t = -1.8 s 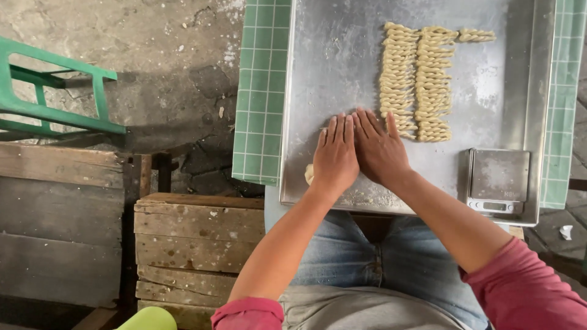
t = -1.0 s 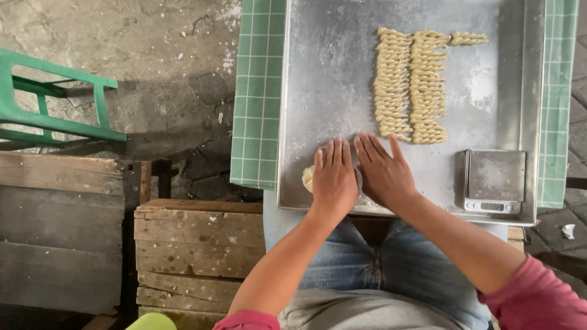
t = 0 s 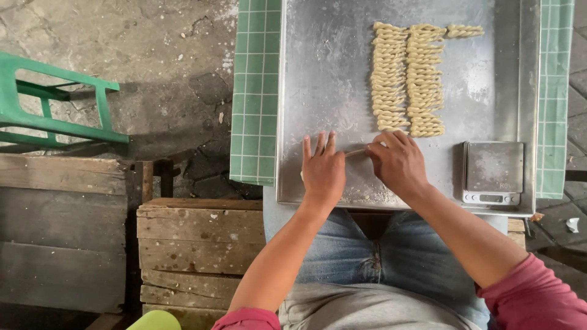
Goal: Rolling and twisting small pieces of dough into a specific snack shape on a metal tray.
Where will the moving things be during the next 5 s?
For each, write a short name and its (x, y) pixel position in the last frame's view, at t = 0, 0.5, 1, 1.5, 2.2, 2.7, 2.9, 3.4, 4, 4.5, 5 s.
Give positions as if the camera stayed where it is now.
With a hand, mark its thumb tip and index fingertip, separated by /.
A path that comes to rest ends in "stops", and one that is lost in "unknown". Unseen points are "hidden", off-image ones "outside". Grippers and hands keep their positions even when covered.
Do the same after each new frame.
thin dough strand shaped into a twist: (356, 152) (391, 171) (392, 167) (394, 163) stops
left hand: (338, 162)/(340, 157) (373, 171)/(376, 165) (392, 190)/(389, 160) (391, 186)/(385, 158) (385, 192)/(383, 161) (383, 181)/(382, 153) (385, 185)/(384, 155) (388, 186)/(383, 161) (391, 183)/(381, 156) (390, 180)/(392, 152) (391, 183)/(388, 153)
right hand: (366, 149)/(371, 152) (408, 171)/(408, 164) (396, 189)/(396, 161) (397, 184)/(401, 156) (388, 189)/(390, 160) (393, 178)/(396, 150) (400, 182)/(403, 154) (398, 193)/(399, 164) (399, 186)/(405, 157) (394, 180)/(399, 153) (396, 180)/(400, 152)

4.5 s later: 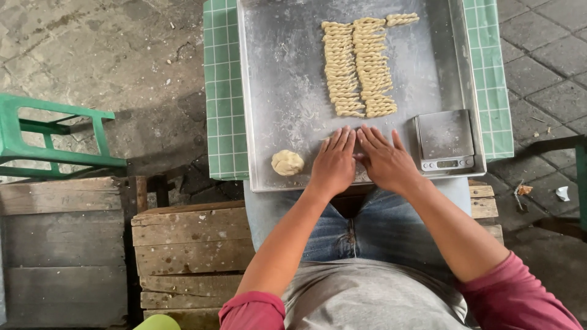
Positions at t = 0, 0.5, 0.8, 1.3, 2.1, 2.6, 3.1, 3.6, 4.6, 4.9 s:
left hand: (353, 158)/(353, 132) (354, 161)/(349, 134) (354, 168)/(352, 142) (353, 159)/(349, 133) (354, 165)/(343, 141) (352, 160)/(340, 136) (321, 145)/(319, 153) (324, 146)/(327, 139) (324, 147)/(327, 132) (324, 145)/(323, 148)
right hand: (357, 157)/(359, 133) (359, 157)/(361, 132) (360, 166)/(360, 140) (361, 158)/(365, 133) (366, 169)/(371, 140) (365, 162)/(374, 135) (383, 144)/(381, 136) (383, 145)/(380, 137) (381, 148)/(378, 140) (380, 149)/(376, 144)

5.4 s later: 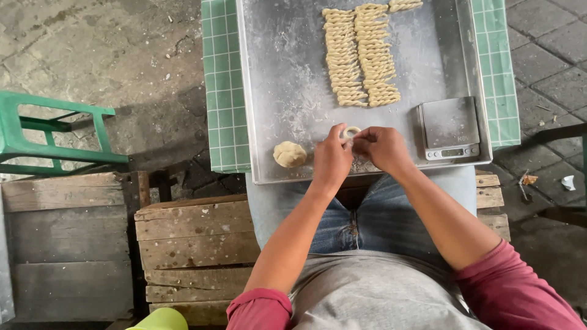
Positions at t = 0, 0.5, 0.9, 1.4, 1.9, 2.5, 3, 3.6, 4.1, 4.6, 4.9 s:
thin dough strand shaped into a twist: (350, 131) (354, 133) (356, 134) (348, 139) (348, 142) (348, 144) (347, 145) (346, 143) (375, 102) (412, 12) (408, 11)
left hand: (347, 142)/(344, 125) (346, 135)/(354, 120) (354, 130)/(355, 132) (339, 143)/(342, 140) (335, 146)/(340, 135) (338, 151)/(337, 147) (337, 148)/(338, 147) (334, 147)/(334, 145) (359, 108)/(358, 106) (397, 14)/(400, 12) (394, 14)/(393, 14)
right hand: (354, 143)/(354, 140) (356, 144)/(357, 139) (354, 147)/(359, 139) (357, 141)/(356, 135) (359, 140)/(358, 135) (360, 145)/(355, 140) (358, 142)/(356, 141) (358, 139)/(358, 143) (388, 95)/(394, 102) (427, 4)/(428, 11) (423, 4)/outside

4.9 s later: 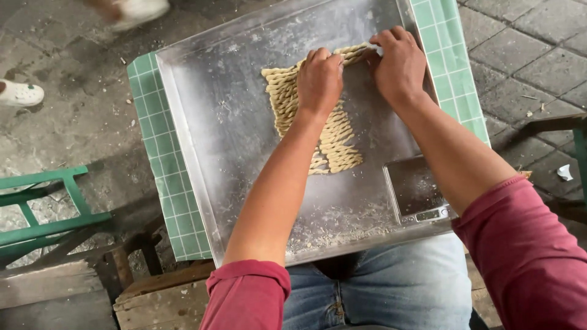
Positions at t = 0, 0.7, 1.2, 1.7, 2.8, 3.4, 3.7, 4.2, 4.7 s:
large dough ball: hidden hidden (255, 239) (255, 231) (249, 229) (249, 242) (226, 248) (239, 238) (247, 233)
left hand: (340, 65)/(339, 65) (318, 130)/(314, 113) (266, 239)/(246, 224) (265, 242)/(258, 238) (261, 248)/(247, 228) (264, 251)/(249, 241) (230, 245)/(223, 247) (223, 237)/(230, 230) (250, 247)/(246, 237)
right hand: (370, 50)/(373, 40) (352, 135)/(352, 115) (333, 260)/(338, 258) stops

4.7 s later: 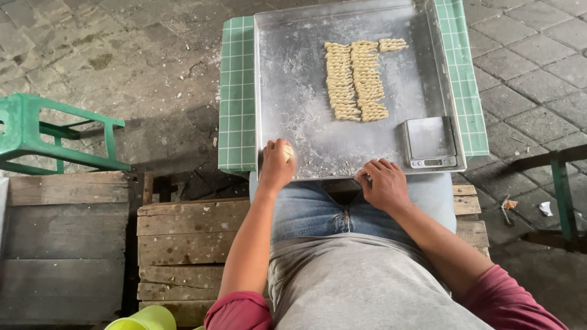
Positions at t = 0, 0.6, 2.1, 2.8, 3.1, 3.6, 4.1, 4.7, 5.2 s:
large dough ball: (287, 153) (286, 153) (287, 161) (291, 159) (291, 160) (281, 154) (277, 161) stops
small dough piece: hidden hidden hidden hidden (301, 158) (353, 148) (345, 152) (340, 156) (340, 155)
left hand: (290, 160)/(289, 150) (295, 153)/(287, 149) (291, 162)/(288, 167) (296, 164)/(293, 164) (295, 166)/(292, 163) (297, 146)/(287, 133) (340, 159)/(339, 146) (336, 159)/(335, 149) (338, 156)/(337, 151)
right hand: (356, 175)/(362, 178) (357, 176)/(362, 178) (354, 175)/(358, 175) (297, 163)/(298, 154) (298, 162)/(299, 156) (354, 141)/(354, 143) (347, 153)/(351, 149) (340, 154)/(343, 152) (339, 156)/(341, 151)

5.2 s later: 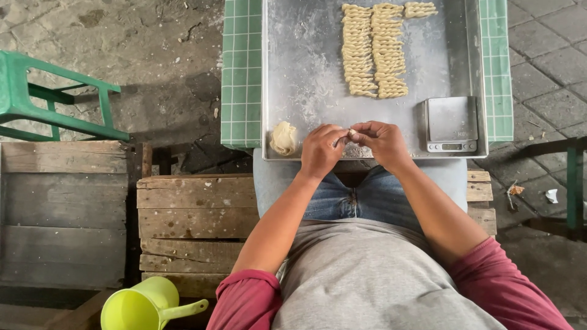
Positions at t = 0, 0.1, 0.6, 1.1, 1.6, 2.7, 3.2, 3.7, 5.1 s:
small dough piece: (350, 134) (351, 134) (350, 134) (398, 127) (451, 118) (362, 137) (361, 139) (363, 139) (356, 141)
left hand: (349, 136)/(349, 131) (348, 137)/(348, 130) (350, 137)/(348, 135) (360, 143)/(347, 140) (360, 142)/(347, 143) (362, 141)/(361, 133) (356, 138)/(354, 141) (362, 142)/(362, 139) (360, 143)/(358, 140)
right hand: (351, 136)/(353, 130) (353, 134)/(353, 130) (350, 132)/(355, 130) (443, 110)/(444, 104) (481, 113)/(472, 109) (360, 134)/(367, 134) (358, 140)/(360, 134) (363, 137)/(366, 132) (352, 141)/(350, 139)

